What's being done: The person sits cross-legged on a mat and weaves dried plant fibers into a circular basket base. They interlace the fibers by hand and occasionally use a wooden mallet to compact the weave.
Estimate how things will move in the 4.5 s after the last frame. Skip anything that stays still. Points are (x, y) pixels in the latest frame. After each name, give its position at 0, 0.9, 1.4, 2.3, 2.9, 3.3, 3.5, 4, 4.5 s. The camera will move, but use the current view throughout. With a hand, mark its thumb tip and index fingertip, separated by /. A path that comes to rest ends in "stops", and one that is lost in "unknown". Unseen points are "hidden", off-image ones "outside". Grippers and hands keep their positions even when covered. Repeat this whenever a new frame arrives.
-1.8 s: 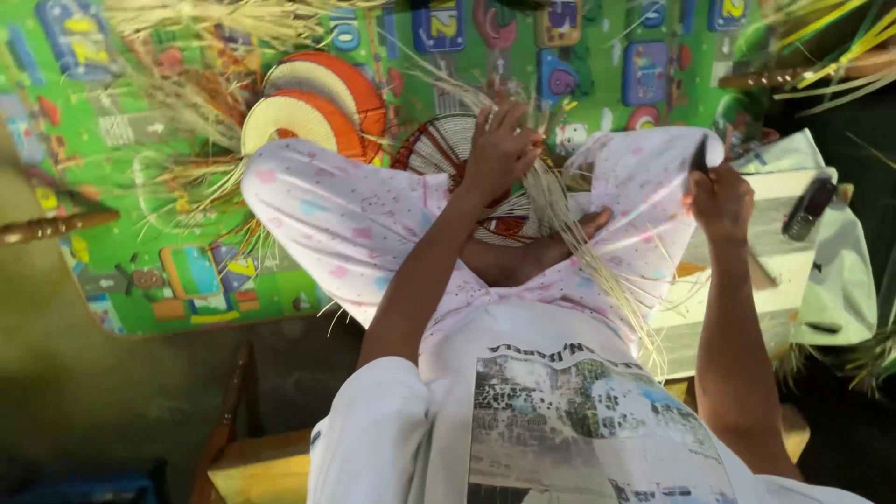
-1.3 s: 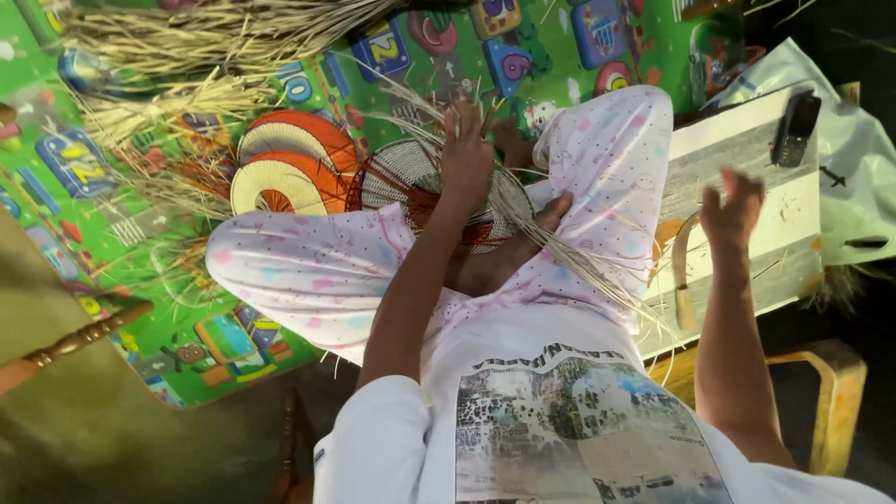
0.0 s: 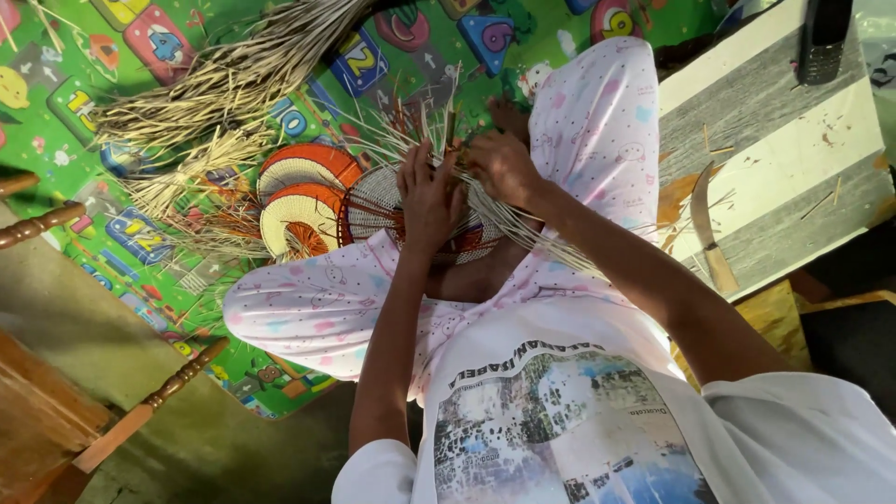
right hand: (478, 165)/(476, 170) (460, 146)/(455, 145) (462, 153)/(458, 155) (487, 158)/(497, 159) (469, 177)/(480, 179) (469, 175)/(468, 170) (477, 170)/(481, 165) (482, 166)/(487, 164) (450, 196)/(457, 197)

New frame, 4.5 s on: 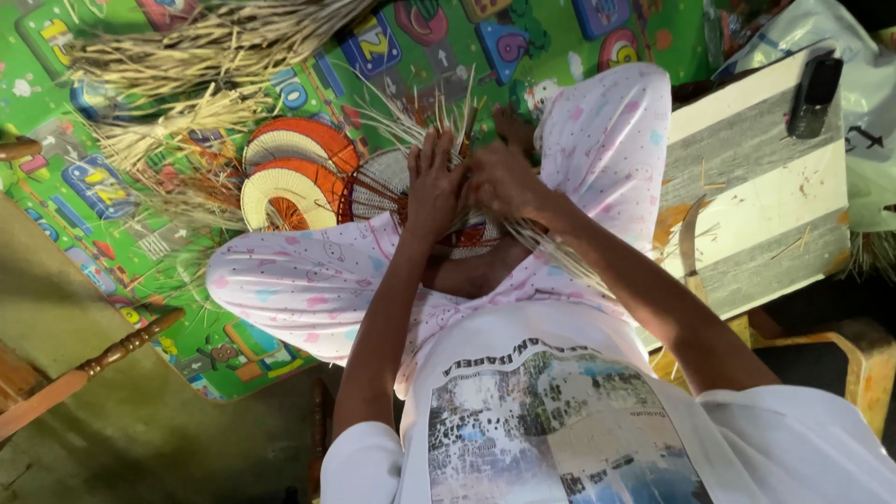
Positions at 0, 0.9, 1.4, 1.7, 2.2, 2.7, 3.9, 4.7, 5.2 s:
left hand: (473, 177)/(468, 171) (487, 181)/(486, 169) (481, 173)/(474, 176) (484, 171)/(477, 172) (484, 173)/(476, 166) (465, 169)/(463, 168) (464, 154)/(461, 155) (465, 150)/(460, 148) (446, 129)/(423, 93)
right hand: (463, 188)/(469, 190) (490, 158)/(493, 160) (491, 166)/(485, 159) (483, 170)/(485, 165) (485, 164)/(483, 159) (503, 131)/(501, 105) (473, 157)/(465, 135) (479, 156)/(472, 139) (464, 151)/(484, 160)

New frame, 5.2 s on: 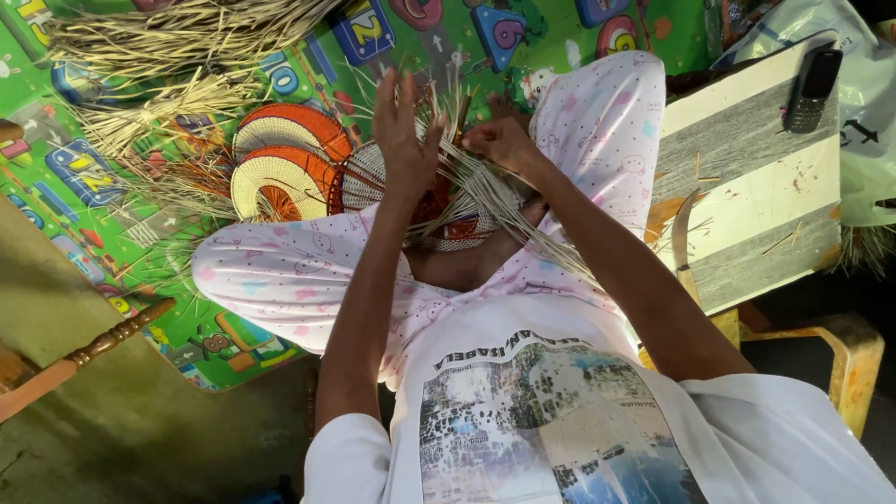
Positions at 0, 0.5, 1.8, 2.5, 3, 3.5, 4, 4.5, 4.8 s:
left hand: (442, 118)/(418, 79) (456, 153)/(448, 129) (474, 147)/(471, 149) (493, 153)/(490, 141) (479, 138)/(475, 132) (478, 153)/(476, 151) (487, 157)/(483, 172) (484, 129)/(487, 141) (564, 303)/(602, 306)
right hand: (461, 140)/(481, 150) (462, 141)/(458, 145) (480, 146)/(477, 147) (558, 40)/(526, 71) (492, 158)/(488, 162) (488, 164)/(476, 150) (477, 166)/(478, 157) (488, 169)/(493, 167) (482, 152)/(498, 168)

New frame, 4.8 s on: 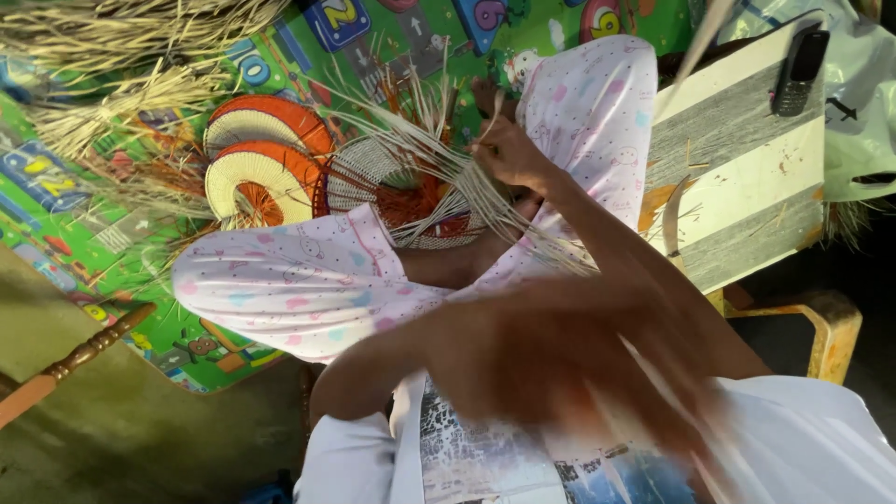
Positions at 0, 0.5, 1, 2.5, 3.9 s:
left hand: (569, 313)/(608, 315) (526, 172)/(537, 162) (456, 146)/(463, 149) (460, 148)/(460, 148) (451, 187)/(453, 196)
right hand: (471, 147)/(487, 163) (476, 150)/(481, 159) (475, 136)/(477, 153) stops

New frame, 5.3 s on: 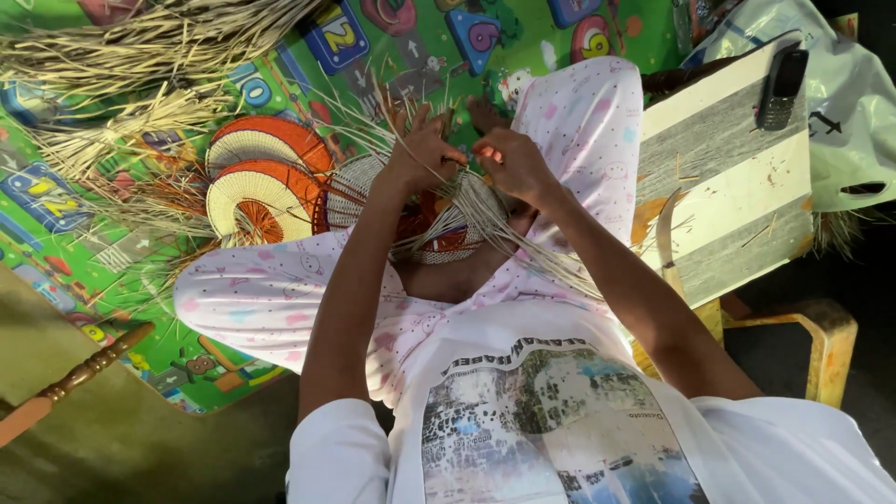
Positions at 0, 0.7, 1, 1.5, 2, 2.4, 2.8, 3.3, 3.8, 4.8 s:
left hand: (456, 161)/(467, 162) (466, 168)/(467, 163) (459, 162)/(458, 157) (466, 153)/(463, 158) (460, 162)/(455, 165) (469, 180)/(463, 192) (448, 202)/(447, 212) (439, 209)/(437, 214) (428, 222)/(429, 224) (429, 242)/(428, 241)
right hand: (481, 157)/(472, 151) (435, 210)/(441, 212) (487, 160)/(488, 162) (487, 144)/(477, 148) (468, 167)/(460, 163) (466, 166)/(465, 168) (463, 166)/(463, 168) (464, 165)/(465, 167) (465, 164)/(464, 166) (460, 171)/(460, 170)

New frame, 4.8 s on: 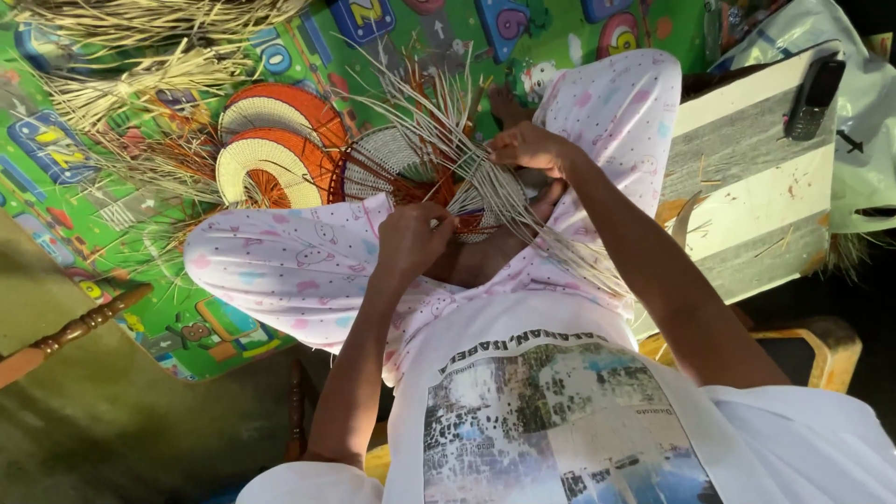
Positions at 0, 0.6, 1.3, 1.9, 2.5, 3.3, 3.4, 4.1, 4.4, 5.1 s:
left hand: (453, 220)/(451, 219) (436, 217)/(433, 222) (443, 237)/(440, 234) (346, 240)/(341, 236) (453, 169)/(451, 168) (420, 159)/(426, 128) (457, 183)/(446, 170) (462, 177)/(457, 179) (457, 189)/(453, 188) (422, 229)/(419, 231)
right hand: (486, 154)/(486, 153) (472, 166)/(509, 151) (494, 164)/(485, 153) (467, 181)/(461, 177) (470, 177)/(467, 172) (472, 170)/(476, 180) (467, 170)/(475, 175) (472, 186)/(483, 173) (478, 169)/(467, 166) (449, 243)/(433, 237)

